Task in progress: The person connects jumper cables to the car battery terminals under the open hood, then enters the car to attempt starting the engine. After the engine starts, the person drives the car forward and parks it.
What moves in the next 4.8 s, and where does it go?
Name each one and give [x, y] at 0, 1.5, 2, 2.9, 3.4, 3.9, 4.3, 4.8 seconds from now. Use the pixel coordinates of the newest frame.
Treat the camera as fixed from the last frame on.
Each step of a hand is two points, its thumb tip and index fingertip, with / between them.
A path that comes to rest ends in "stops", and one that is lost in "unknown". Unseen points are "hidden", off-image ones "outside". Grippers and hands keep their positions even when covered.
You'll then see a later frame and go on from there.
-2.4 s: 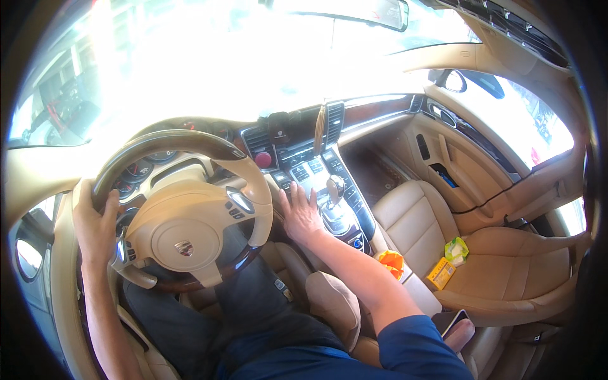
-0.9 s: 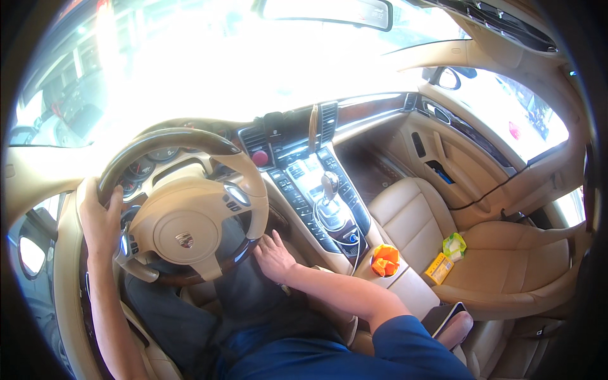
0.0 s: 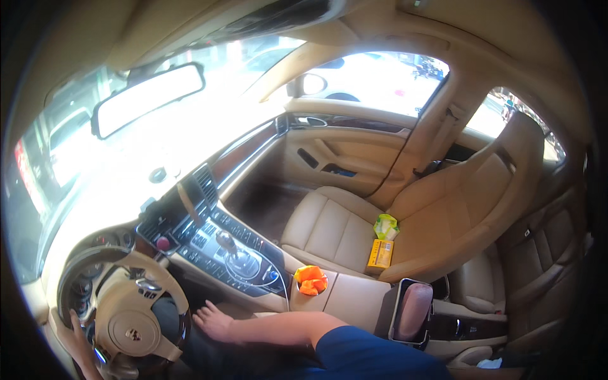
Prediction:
tan and wood steering wheel: [128, 316] [123, 303] [128, 298] [124, 328] [122, 330] [126, 327] [130, 324] [123, 319]
left hand: [68, 312]/[61, 305] [84, 290]/[76, 291] [100, 314]/[98, 317] [201, 335]/[219, 341] [97, 326]/[78, 303] [69, 284]/[70, 286] [73, 286]/[69, 286] [89, 264]/[75, 260]
right hand: [206, 326]/[197, 315] [217, 260]/[215, 258] unknown

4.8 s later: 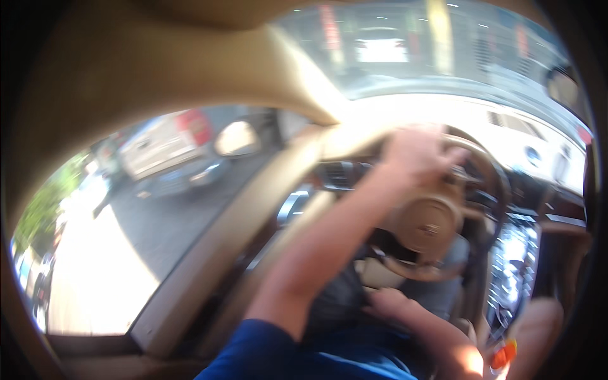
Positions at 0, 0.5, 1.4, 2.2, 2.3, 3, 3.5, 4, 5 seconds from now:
tan and wood steering wheel: [432, 214] [425, 219] [413, 216] [427, 212] [426, 211] [425, 214] [429, 213] [423, 212] [427, 207]
left hand: [464, 154]/[437, 132] [458, 157]/[435, 141] [444, 149]/[416, 136] [445, 153]/[428, 134] [440, 154]/[426, 133] [355, 189]/[361, 191] [490, 168]/[462, 161] [428, 282]/[439, 269] [409, 291]/[403, 287]
right hand: [365, 311]/[374, 307] [376, 312]/[381, 306] [366, 314]/[371, 310] [454, 289]/[458, 284] [465, 282]/[469, 277] [513, 248]/[517, 254] [513, 255]/[518, 264] [515, 258]/[520, 265] [482, 193]/[482, 197]

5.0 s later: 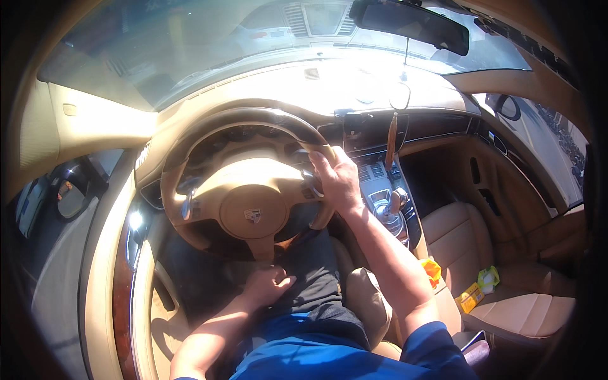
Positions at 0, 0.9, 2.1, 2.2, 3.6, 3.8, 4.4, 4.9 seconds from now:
left hand: [285, 274]/[279, 272] [174, 211]/[190, 210] [216, 246]/[224, 247] [230, 256]/[236, 260] [312, 264]/[311, 266] [314, 224]/[295, 216] [238, 126]/[216, 137] [183, 210]/[198, 215]
right hand: [309, 156]/[313, 158] [299, 225]/[299, 228] [320, 201]/[323, 200] [325, 190]/[331, 187] [181, 155]/[210, 131] [179, 231]/[194, 207] [279, 302]/[288, 289] [337, 182]/[333, 183]

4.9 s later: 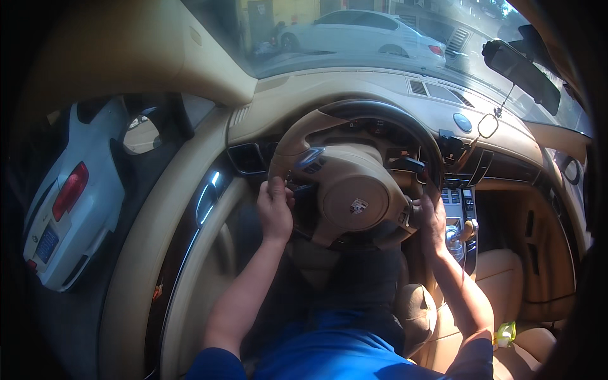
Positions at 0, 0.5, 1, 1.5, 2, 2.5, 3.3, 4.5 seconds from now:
left hand: [277, 178]/[287, 188] [333, 241]/[350, 253] [369, 249]/[377, 264] [346, 248]/[357, 262] [349, 248]/[355, 256] [347, 248]/[350, 251] [298, 158]/[285, 137] [324, 196]/[310, 145]
right hand: [426, 194]/[419, 194] [347, 115]/[372, 113] [274, 153]/[305, 127] [274, 156]/[302, 132] [273, 151]/[301, 126] [281, 142]/[308, 119] [424, 199]/[412, 206] [459, 225]/[463, 219]

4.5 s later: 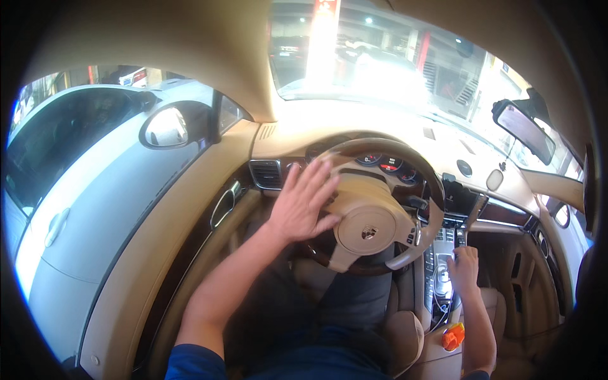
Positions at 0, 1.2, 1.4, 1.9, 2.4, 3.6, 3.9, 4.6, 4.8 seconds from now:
gear shift lever: [461, 258] [452, 248] stops
white charging cable: [443, 310] [443, 310] [443, 310] [443, 310] [443, 310] [444, 308] [455, 304] stops
driver's car door with tan panel: [176, 266] [176, 266] [176, 266] [176, 266] [201, 226] [175, 211] [194, 222] [172, 215] [169, 215]
left hand: [339, 218]/[335, 171] [241, 211]/[216, 188] [238, 216]/[216, 193] [247, 236]/[222, 210] [227, 197]/[233, 197] [203, 207]/[194, 193] [237, 220]/[227, 203] [207, 233]/[201, 221] [200, 236]/[194, 224]
right hand: [450, 260]/[455, 255] [449, 237]/[446, 240] [451, 239]/[448, 239] [460, 246]/[463, 246] [476, 249]/[472, 249] [440, 332]/[442, 329] [465, 309]/[463, 306] [461, 291]/[455, 288] [460, 290]/[454, 286]

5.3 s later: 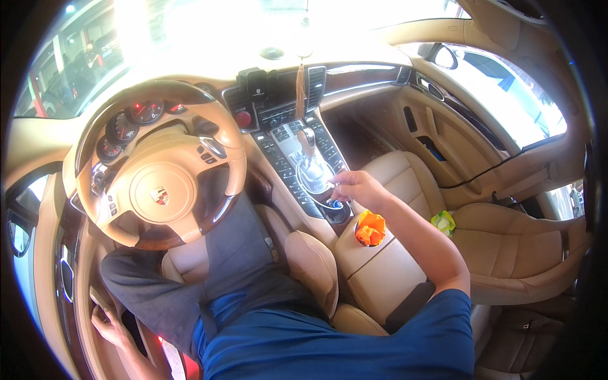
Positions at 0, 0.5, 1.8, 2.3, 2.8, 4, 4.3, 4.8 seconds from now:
driver's car door with tan panel: [67, 299] [68, 300] [73, 310] [73, 312] [71, 308] [75, 337] [76, 339] [71, 350]
left hand: [104, 309]/[96, 307] [113, 310]/[104, 312] [117, 310]/[106, 313] [117, 310]/[104, 312] [121, 304]/[110, 306] [107, 314]/[103, 320] stops
right hand: [339, 187]/[329, 185] [354, 206]/[344, 205] [354, 211]/[350, 207] [354, 218]/[356, 211] [340, 226]/[343, 221] [195, 302]/[186, 284] [153, 331]/[150, 320] [125, 341]/[127, 338]

